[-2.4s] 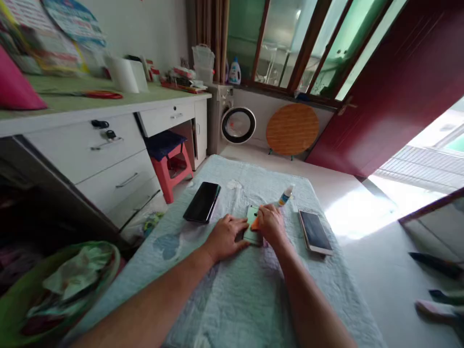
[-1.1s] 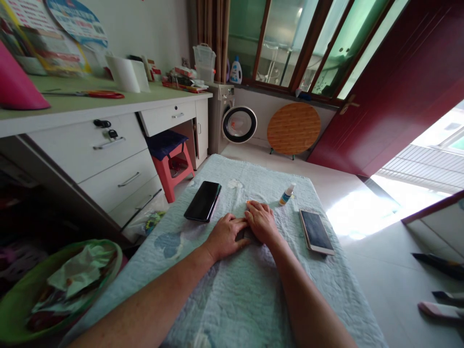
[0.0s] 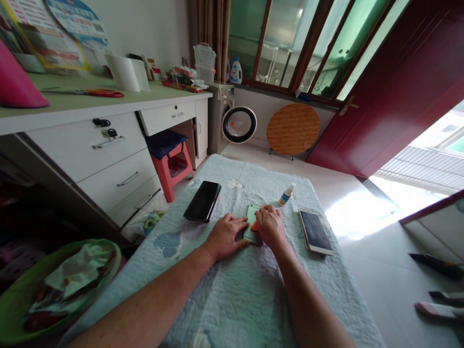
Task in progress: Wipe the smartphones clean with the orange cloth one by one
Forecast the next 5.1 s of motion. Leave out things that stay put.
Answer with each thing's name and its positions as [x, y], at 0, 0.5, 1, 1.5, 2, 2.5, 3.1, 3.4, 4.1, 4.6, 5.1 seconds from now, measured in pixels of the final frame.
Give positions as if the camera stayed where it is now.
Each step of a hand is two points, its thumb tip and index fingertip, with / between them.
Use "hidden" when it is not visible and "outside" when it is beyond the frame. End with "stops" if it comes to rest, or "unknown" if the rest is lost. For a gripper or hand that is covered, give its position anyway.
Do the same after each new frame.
right hand: [257, 211]/[257, 217] [250, 216]/[247, 217] [257, 212]/[257, 212] [249, 212]/[250, 209] [246, 209]/[247, 211] [244, 209]/[244, 208] [254, 209]/[253, 209] [257, 209]/[257, 213] [255, 210]/[258, 216] [248, 211]/[249, 215] [244, 212]/[243, 209]

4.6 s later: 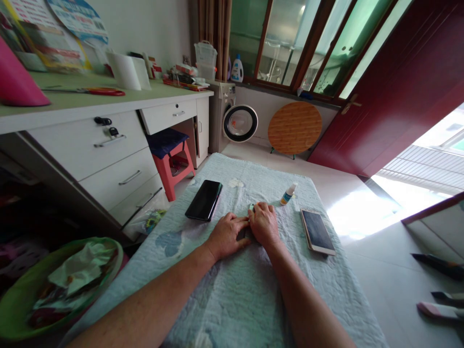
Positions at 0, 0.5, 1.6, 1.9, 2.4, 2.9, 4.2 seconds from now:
orange cloth: hidden hidden hidden hidden hidden [245, 227] [255, 218]
left hand: [252, 243]/[254, 228] [251, 243]/[251, 230] [252, 243]/[254, 228] [252, 243]/[254, 228] [252, 241]/[247, 222] [247, 239]/[248, 218] [255, 243]/[254, 221]
right hand: [250, 210]/[251, 214] [245, 212]/[244, 208] [249, 211]/[247, 209] [248, 212]/[247, 213] [247, 219]/[242, 209] [247, 231]/[241, 218] [256, 224]/[251, 229]

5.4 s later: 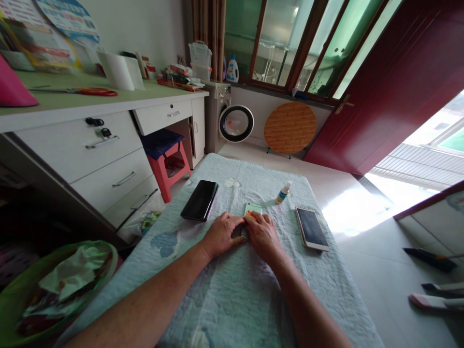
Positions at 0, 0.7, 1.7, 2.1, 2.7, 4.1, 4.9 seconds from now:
orange cloth: [249, 214] [255, 212] [246, 207] [253, 207] [259, 215] [257, 218] [254, 246]
right hand: [249, 227]/[243, 223] [254, 218]/[253, 207] [242, 222]/[240, 213] [249, 216]/[250, 206] [259, 223]/[253, 223] [258, 220]/[253, 222] [256, 232]/[255, 239]

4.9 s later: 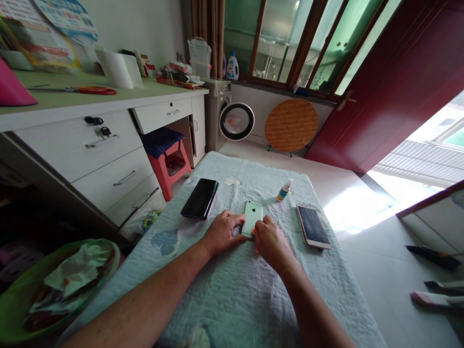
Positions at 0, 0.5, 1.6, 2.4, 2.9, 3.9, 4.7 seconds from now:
orange cloth: [255, 244] [252, 249] [242, 242] [241, 237] [241, 234] hidden [253, 263]
left hand: [251, 241]/[248, 221] [251, 239]/[248, 223] [239, 229]/[251, 224] stops
right hand: [257, 230]/[256, 236] [251, 239]/[252, 243] [243, 239]/[243, 248] [239, 232]/[236, 238] [243, 233]/[242, 234] [246, 232]/[244, 236] [248, 244]/[248, 251]

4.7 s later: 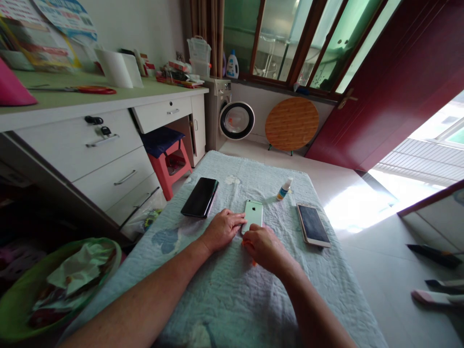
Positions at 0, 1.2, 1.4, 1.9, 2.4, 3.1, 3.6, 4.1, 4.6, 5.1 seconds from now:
orange cloth: [253, 261] [252, 255] [261, 251] [257, 226] [253, 207] [248, 198] [253, 199] [262, 209] [265, 216] [270, 215]
left hand: [239, 227]/[249, 222] [239, 228]/[250, 223] [238, 227]/[249, 222] [240, 227]/[250, 222] [243, 236]/[249, 222] [247, 237]/[249, 225] stops
right hand: [247, 242]/[247, 250] [250, 236]/[249, 236] [260, 238]/[260, 239] [255, 222]/[254, 228] [258, 205]/[255, 211] [254, 198]/[249, 194] [258, 199]/[255, 199] [265, 207]/[263, 209] [266, 213]/[266, 216] [273, 214]/[269, 215]

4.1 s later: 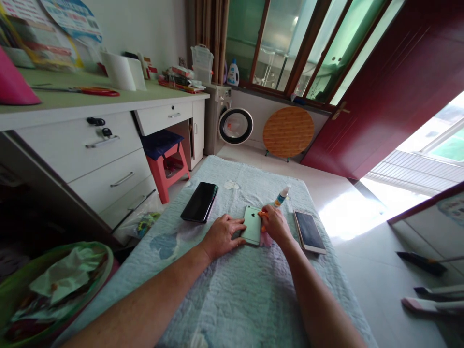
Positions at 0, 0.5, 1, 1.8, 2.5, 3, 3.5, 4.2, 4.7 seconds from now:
orange cloth: [262, 215] [265, 222] [270, 221] [270, 225] [281, 223] stops
silver smartphone with black screen: [252, 225] [252, 225] [252, 225] [252, 225] [252, 225] [251, 221] [249, 216] [243, 215] [241, 219]
left hand: [246, 243]/[248, 229] [247, 245]/[248, 227] [247, 244]/[247, 226] [242, 223]/[243, 215] [243, 226]/[245, 216] [242, 224]/[245, 216] [243, 221]/[248, 214] [239, 212]/[242, 206] [238, 209]/[240, 207]
right hand: [263, 213]/[262, 215] [264, 219]/[264, 222] [271, 221]/[268, 221] [272, 227]/[265, 226] [265, 229]/[260, 224] [257, 219]/[257, 216] [252, 221]/[253, 212] [239, 226]/[245, 216] [251, 227]/[246, 219]

